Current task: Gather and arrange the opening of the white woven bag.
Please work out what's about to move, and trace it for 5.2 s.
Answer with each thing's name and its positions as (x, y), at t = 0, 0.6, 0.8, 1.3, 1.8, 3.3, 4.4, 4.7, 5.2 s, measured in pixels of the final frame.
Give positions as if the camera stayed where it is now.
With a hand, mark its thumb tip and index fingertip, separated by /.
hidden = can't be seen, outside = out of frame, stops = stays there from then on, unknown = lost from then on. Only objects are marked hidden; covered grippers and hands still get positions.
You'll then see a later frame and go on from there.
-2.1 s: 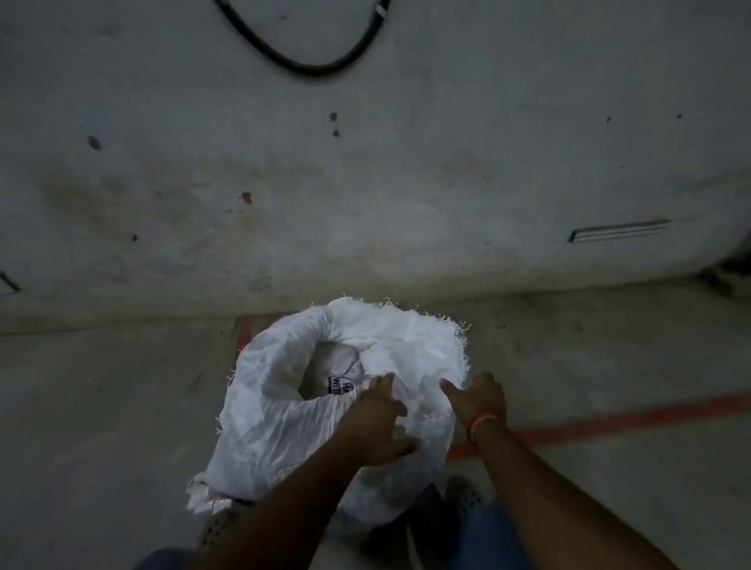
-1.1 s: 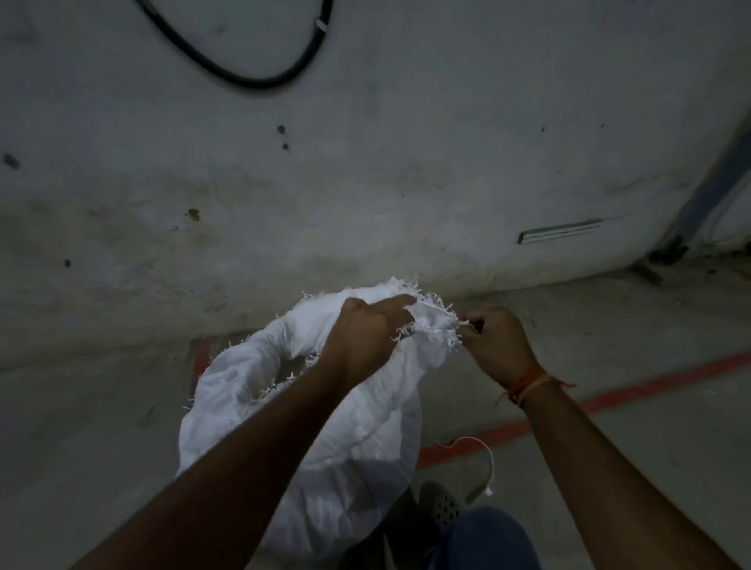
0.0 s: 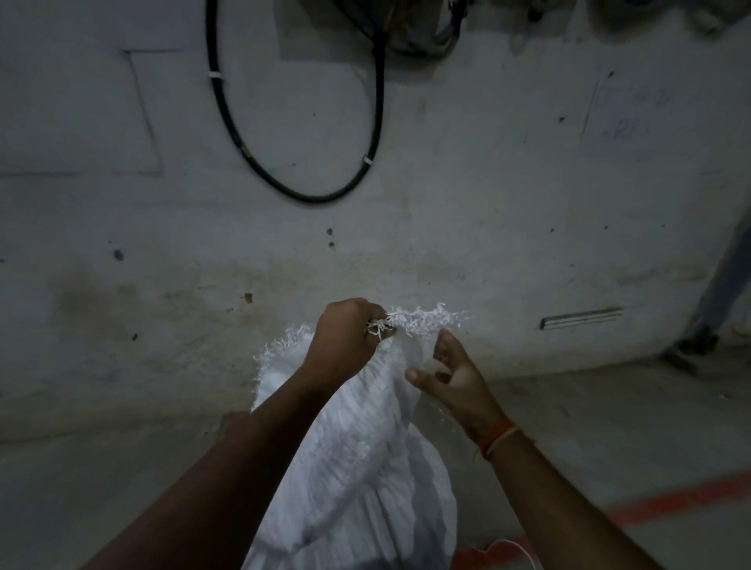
white woven bag: (352, 458) (348, 458) (352, 453) (348, 459) (347, 447) (338, 457) (339, 446) (339, 451) (333, 462)
left hand: (396, 323)/(388, 323) (365, 321)/(358, 298) (362, 365)/(356, 321) (360, 397)/(349, 366) (329, 334)/(325, 352) (332, 391)/(324, 367) (339, 345)/(324, 338) (330, 360)/(336, 357) (335, 392)/(329, 356)
right hand: (406, 373)/(428, 331) (425, 333)/(413, 330) (424, 332)/(414, 332) (432, 335)/(420, 329) (445, 333)/(433, 328) (394, 365)/(392, 360) (394, 347)/(394, 340) (336, 373)/(358, 336) (362, 371)/(371, 365)

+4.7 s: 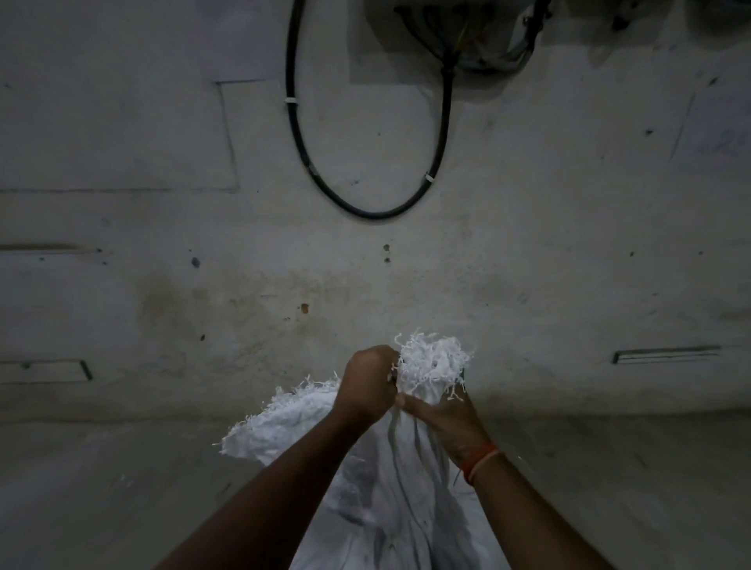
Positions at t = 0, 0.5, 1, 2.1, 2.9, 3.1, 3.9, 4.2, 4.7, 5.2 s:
white woven bag: (393, 482) (386, 493) (390, 501) (375, 475) (380, 487) (376, 483) (371, 462) (374, 462) (364, 467) (361, 462)
left hand: (388, 384)/(393, 380) (391, 418)/(386, 378) (396, 457)/(372, 445) (370, 409)/(375, 401) (366, 434)/(361, 439) (366, 417)/(365, 396) (376, 380)/(386, 373) (368, 405)/(371, 368) (345, 387)/(354, 391) (334, 371)/(325, 336)
right hand: (395, 399)/(417, 360) (420, 398)/(429, 392) (434, 404)/(434, 393) (386, 411)/(392, 386) (417, 416)/(420, 403) (421, 425)/(419, 420) (387, 393)/(393, 368) (396, 402)/(412, 377) (399, 410)/(408, 385) (398, 410)/(410, 383)

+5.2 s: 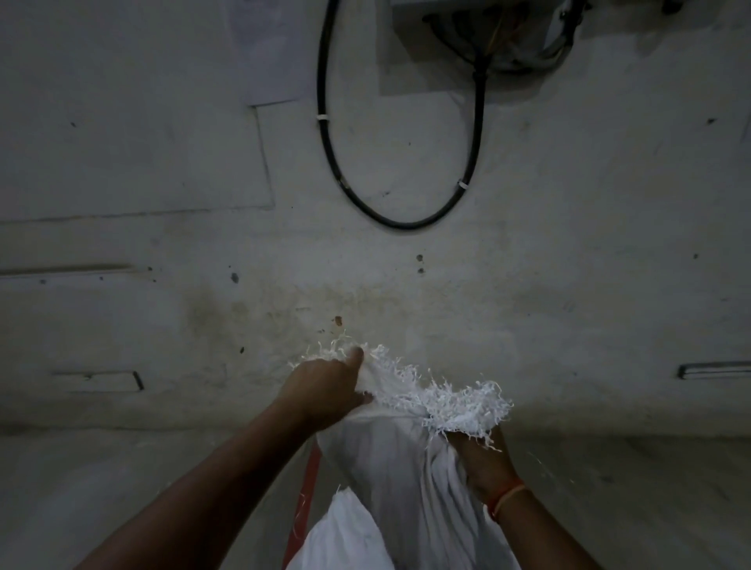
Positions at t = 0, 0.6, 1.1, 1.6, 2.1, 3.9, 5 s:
white woven bag: (401, 488) (419, 470) (423, 479) (426, 482) (426, 471) (442, 476) (442, 502)
left hand: (371, 389)/(361, 352) (436, 357)/(409, 334) (460, 377)/(446, 338) (432, 412)/(397, 377) (394, 368)/(413, 373) (420, 405)/(427, 390) (452, 382)/(445, 369)
right hand: (439, 431)/(451, 402) (446, 424)/(442, 423) (440, 413)/(442, 393) (435, 401)/(430, 401) (442, 393)/(433, 389) (456, 389)/(453, 384) (432, 434)/(441, 422)

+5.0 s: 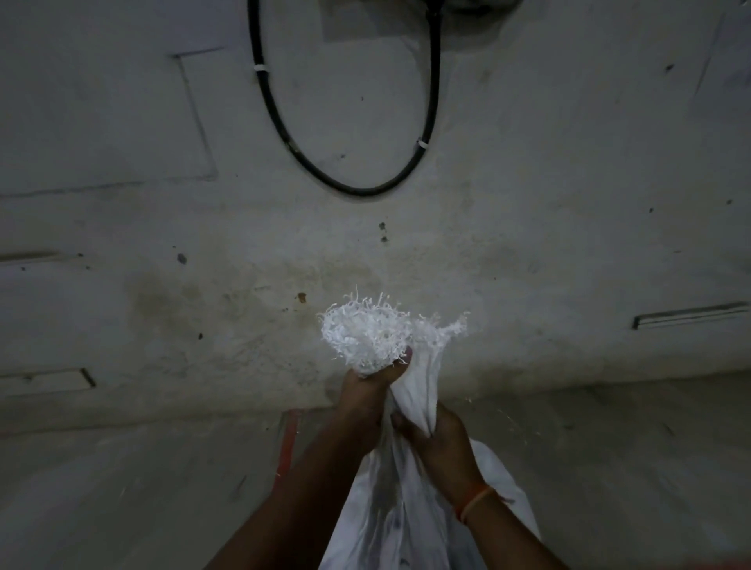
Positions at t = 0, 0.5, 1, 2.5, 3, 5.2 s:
white woven bag: (405, 482) (404, 486) (400, 493) (403, 527) (398, 526) hidden
left hand: (412, 356)/(405, 342) (440, 395)/(430, 369) (414, 375)/(406, 361) (423, 449)/(412, 431) (419, 432)/(408, 428) unknown
right hand: (394, 412)/(404, 398) (418, 397)/(411, 384) (382, 438)/(399, 392) (410, 440)/(417, 393) (403, 474)/(404, 440) unknown

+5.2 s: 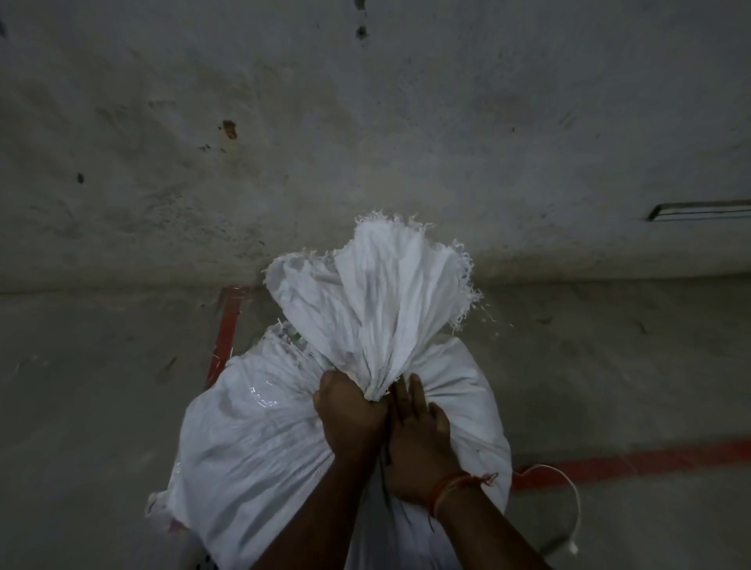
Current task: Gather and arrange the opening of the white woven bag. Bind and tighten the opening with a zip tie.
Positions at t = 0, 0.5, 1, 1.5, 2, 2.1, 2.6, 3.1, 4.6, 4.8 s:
white woven bag: hidden (351, 411) (340, 414) (340, 414) (340, 414) (340, 414) (340, 414) (340, 414) (336, 398) (334, 399)
white zip tie: (568, 481) (568, 481) (568, 481) (568, 481) (578, 484) (572, 487) (605, 423) (538, 317) (488, 334) (491, 347)

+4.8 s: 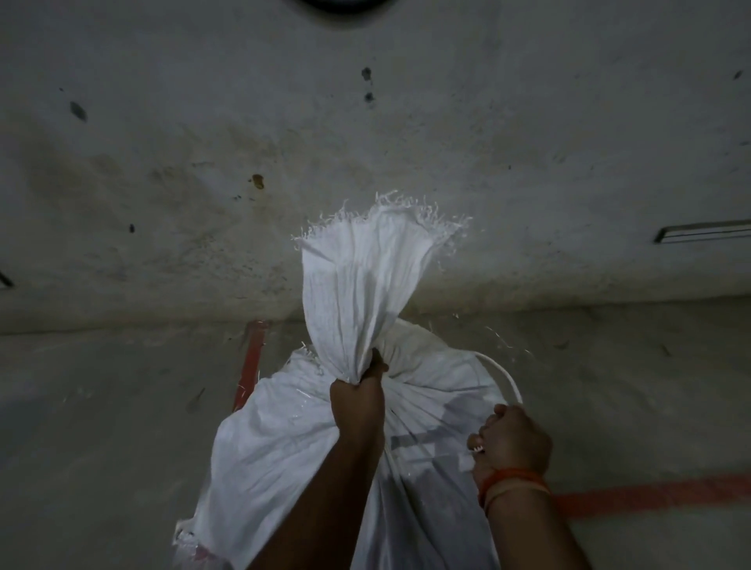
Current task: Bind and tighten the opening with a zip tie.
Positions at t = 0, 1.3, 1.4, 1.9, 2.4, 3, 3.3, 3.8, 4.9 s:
white woven bag: (352, 423) (371, 427) (369, 429) (365, 449) (359, 442) stops
white zip tie: (498, 365) (409, 460) (409, 462) (419, 428) (410, 443) (399, 437) (400, 434) (402, 430) (367, 431)
left hand: (382, 351)/(373, 361) (387, 393)/(362, 379) (383, 396)/(356, 382) (346, 434)/(341, 389) (385, 465)/(390, 477) (355, 434)/(360, 430) (352, 433)/(356, 430) (358, 434)/(359, 427) (385, 440)/(379, 435)
right hand: (500, 414)/(494, 413) (397, 393)/(395, 411) (399, 398)/(402, 415) (409, 436)/(406, 426) (396, 465)/(391, 449) (396, 469)/(384, 437) (401, 470)/(388, 436) (408, 466)/(391, 431) (405, 455)/(387, 428)

